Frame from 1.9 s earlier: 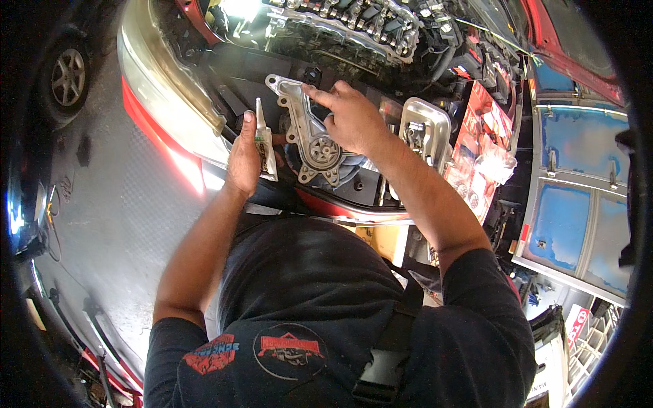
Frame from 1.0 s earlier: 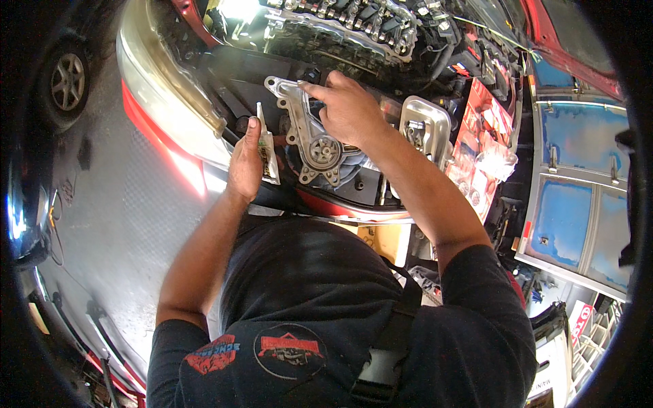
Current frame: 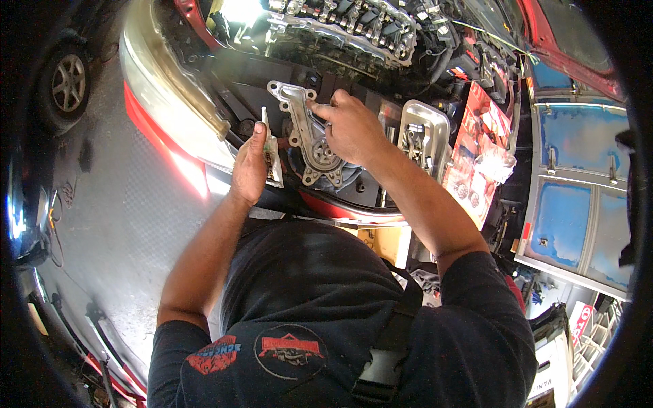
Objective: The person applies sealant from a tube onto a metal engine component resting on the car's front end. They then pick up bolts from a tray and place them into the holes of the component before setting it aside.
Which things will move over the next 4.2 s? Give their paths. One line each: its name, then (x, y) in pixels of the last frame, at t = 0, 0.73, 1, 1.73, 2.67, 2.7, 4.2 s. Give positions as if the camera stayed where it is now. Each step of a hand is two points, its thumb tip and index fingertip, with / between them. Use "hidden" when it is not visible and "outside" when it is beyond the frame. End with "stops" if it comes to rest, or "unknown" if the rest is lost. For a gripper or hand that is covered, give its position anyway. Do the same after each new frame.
left hand: (255, 119)/(283, 138) (252, 121)/(283, 140) (247, 124)/(280, 142) (254, 132)/(268, 158) (242, 123)/(271, 141) (243, 122)/(271, 141) (240, 123)/(279, 139)
right hand: (331, 125)/(310, 98) (334, 132)/(311, 106) (337, 137)/(313, 115) (316, 152)/(288, 126) (339, 137)/(310, 114) (341, 136)/(310, 114) (353, 140)/(324, 120)

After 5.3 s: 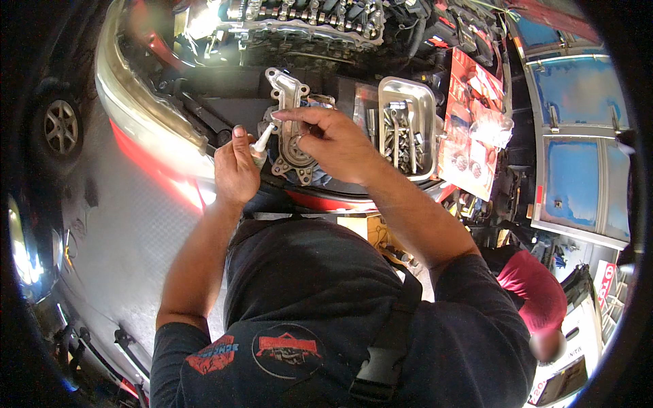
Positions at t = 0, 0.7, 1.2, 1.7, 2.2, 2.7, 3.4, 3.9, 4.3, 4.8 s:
white sealant tube with nozzle: (258, 154) (249, 162) (252, 166) (253, 166) (255, 178) (254, 176) (256, 169) (256, 167) (253, 166) (252, 172)
left hand: (239, 125)/(254, 148) (268, 157)/(265, 163) (273, 173)/(261, 168) (273, 174)/(261, 170) (236, 148)/(249, 175) (247, 151)/(253, 174) (273, 173)/(263, 169) (272, 173)/(261, 168) (272, 170)/(260, 167) (247, 149)/(254, 175)
right hand: (302, 144)/(276, 118) (331, 138)/(306, 115) (340, 142)/(309, 120) (340, 150)/(312, 130) (311, 164)/(278, 140) (333, 157)/(305, 133) (344, 147)/(312, 122) (337, 143)/(313, 124) (337, 151)/(314, 127) (338, 166)/(320, 138)

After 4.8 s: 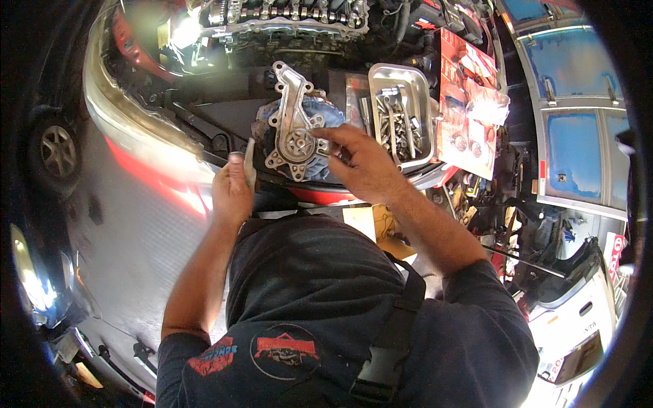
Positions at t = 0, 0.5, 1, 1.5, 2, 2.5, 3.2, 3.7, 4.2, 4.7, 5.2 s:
white sealant tube with nozzle: (250, 173) (267, 187) (246, 165) (244, 163) (244, 163) (245, 165) (273, 189) (239, 162) (241, 156) (243, 159) (245, 162)
left hand: (243, 151)/(252, 176) (254, 154)/(263, 175) (268, 162)/(258, 170) (268, 158)/(256, 164) (268, 160)/(260, 166) (264, 160)/(259, 171) (265, 156)/(274, 179) (262, 164)/(253, 167) (264, 161)/(263, 160) (265, 162)/(264, 161) (268, 165)/(267, 164)
right hand: (334, 159)/(313, 132) (316, 189)/(291, 158) (329, 160)/(317, 128) (341, 167)/(319, 142) (338, 156)/(314, 133) (341, 165)/(326, 147) (326, 193)/(299, 159) (332, 182)/(321, 148) (328, 185)/(322, 149) (311, 200)/(311, 159) (311, 198)/(309, 159)

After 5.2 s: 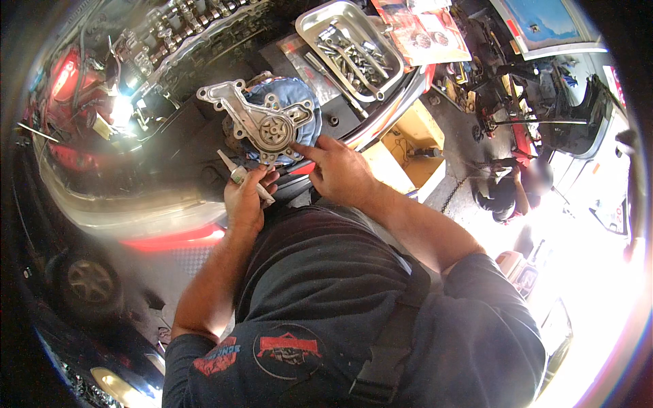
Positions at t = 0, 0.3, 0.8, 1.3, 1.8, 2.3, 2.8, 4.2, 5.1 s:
white sealant tube with nozzle: (241, 176) (240, 176) (254, 191) (269, 198) (244, 183) (254, 179) (255, 180) (248, 186) (247, 191)
left hand: (261, 165)/(261, 165) (261, 166)/(261, 165) (228, 174)/(261, 186) (253, 172)/(265, 195) (266, 175)/(267, 173) (276, 171)/(273, 165) (278, 172)/(274, 166) (254, 176)/(247, 169) (254, 182)/(250, 193)
right hand: (316, 170)/(293, 137) (317, 160)/(296, 126) (311, 184)/(294, 151) (309, 196)/(290, 170) (310, 178)/(297, 134) (299, 191)/(289, 146) (290, 189)/(283, 153) (296, 191)/(279, 164) (307, 176)/(290, 154)

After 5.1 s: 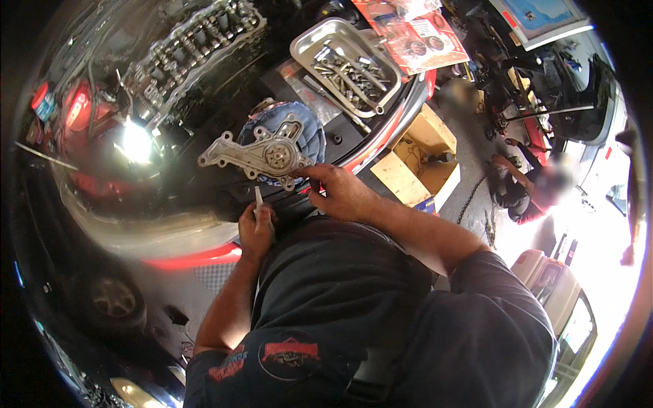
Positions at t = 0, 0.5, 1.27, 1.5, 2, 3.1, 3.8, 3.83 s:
white sealant tube with nozzle: (260, 211) (267, 203) (265, 201) (263, 202) (262, 205) (259, 204) (273, 218) (273, 217)
left hand: (266, 203)/(263, 213) (286, 193)/(285, 190) (287, 191)/(286, 188) (284, 191)/(284, 189) (282, 192)/(278, 193) (260, 190)/(272, 199) (253, 196)/(269, 212) (254, 196)/(268, 211)
right hand: (314, 194)/(296, 175) (299, 190)/(280, 174) (306, 193)/(279, 176) (301, 193)/(272, 173) (295, 192)/(268, 174) (303, 202)/(280, 176) (308, 218)/(285, 191) (308, 216)/(286, 189)

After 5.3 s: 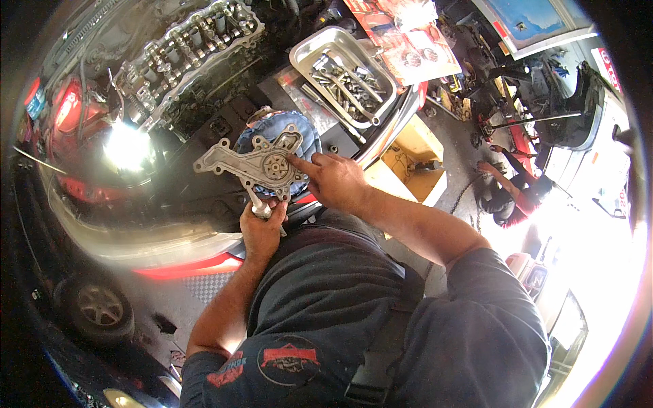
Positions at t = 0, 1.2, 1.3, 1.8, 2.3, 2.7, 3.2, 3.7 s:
white sealant tube with nozzle: (262, 210) (265, 226) (264, 226) (263, 221) (257, 213) stops
left hand: (282, 203)/(276, 202) (247, 206)/(261, 224) (245, 204)/(261, 224) (258, 204)/(263, 219) (277, 204)/(269, 202) stops
right hand: (315, 181)/(292, 153) (301, 221)/(283, 193) (302, 222)/(281, 194) (320, 189)/(300, 168) (313, 166)/(291, 137) (307, 172)/(290, 137) (303, 168)/(283, 143) (332, 160)/(302, 140)

